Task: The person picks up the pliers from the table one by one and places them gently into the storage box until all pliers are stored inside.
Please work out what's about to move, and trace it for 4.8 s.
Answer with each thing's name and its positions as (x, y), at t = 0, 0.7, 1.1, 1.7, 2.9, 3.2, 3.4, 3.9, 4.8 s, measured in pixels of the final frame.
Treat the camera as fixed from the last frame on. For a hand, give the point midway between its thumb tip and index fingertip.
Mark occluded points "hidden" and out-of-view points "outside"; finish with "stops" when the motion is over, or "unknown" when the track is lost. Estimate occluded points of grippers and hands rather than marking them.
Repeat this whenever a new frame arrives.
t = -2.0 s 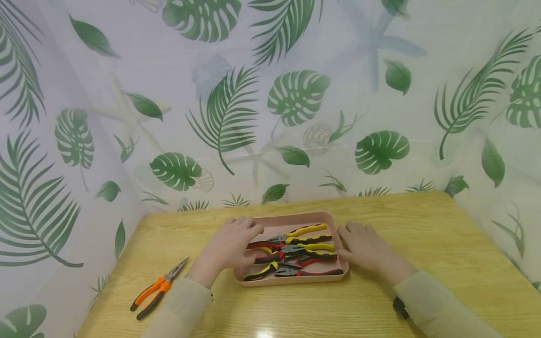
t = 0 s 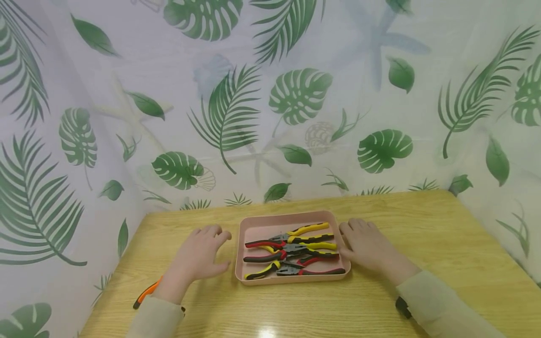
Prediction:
left hand: (241, 244) (233, 248) (232, 252) (229, 255) (215, 261) (211, 261) (208, 262) (202, 264) (191, 272)

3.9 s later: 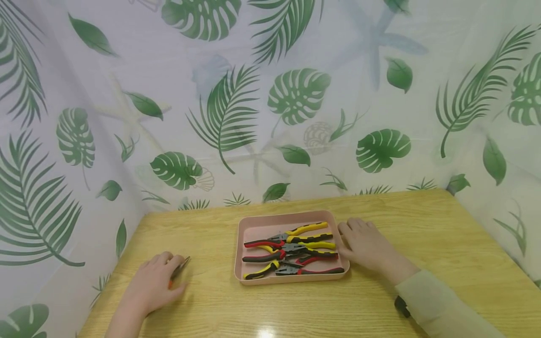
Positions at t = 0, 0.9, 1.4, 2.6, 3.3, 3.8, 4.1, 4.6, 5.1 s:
orange and black needle-nose pliers: (176, 273) (176, 273) (176, 273) (169, 282) (171, 281) (170, 281) (172, 280) (172, 280) (174, 277)
left hand: (201, 264) (190, 272) (185, 274) (180, 280) stops

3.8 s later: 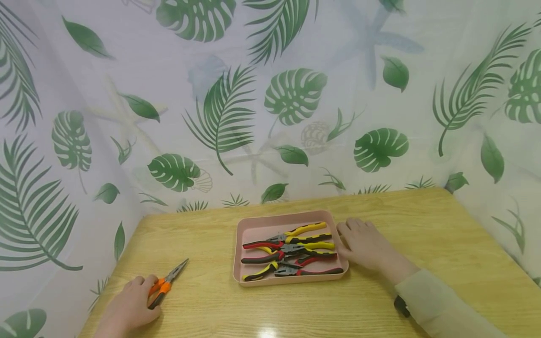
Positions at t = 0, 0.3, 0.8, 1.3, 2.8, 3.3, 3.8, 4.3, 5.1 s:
orange and black needle-nose pliers: (164, 285) (164, 285) (165, 286) (165, 285) (164, 281) (170, 276) (175, 271) (179, 268) (187, 260)
left hand: (178, 284) (177, 287) (178, 285) (178, 285) (178, 279) (185, 274) (190, 268) (193, 264) (201, 257)

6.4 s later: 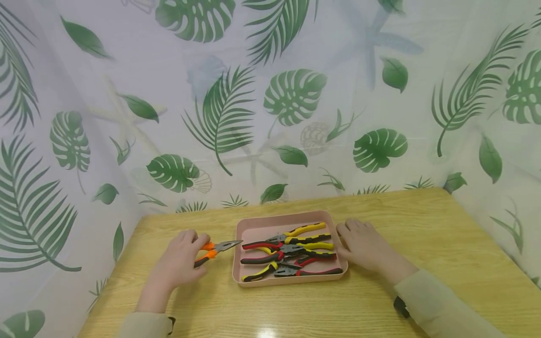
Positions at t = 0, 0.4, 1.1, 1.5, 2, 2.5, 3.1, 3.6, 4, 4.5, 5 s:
orange and black needle-nose pliers: (211, 250) (219, 247) (229, 244) (237, 243) (244, 240) (252, 238) (260, 238) (264, 236) (269, 234) (271, 233) (274, 234)
left hand: (221, 247) (228, 244) (236, 241) (244, 240) (252, 238) (256, 237) (265, 236) (268, 234) (272, 233) (274, 231) (277, 231)

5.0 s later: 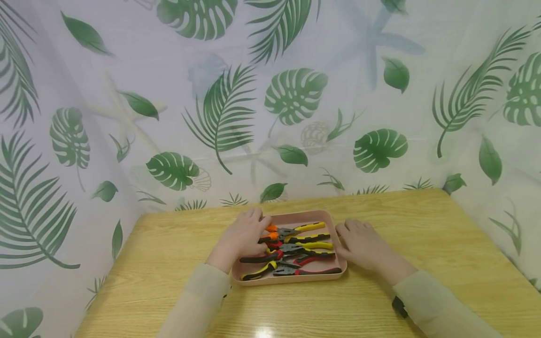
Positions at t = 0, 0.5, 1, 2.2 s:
left hand: (276, 230) (280, 228) (277, 230) (263, 238)

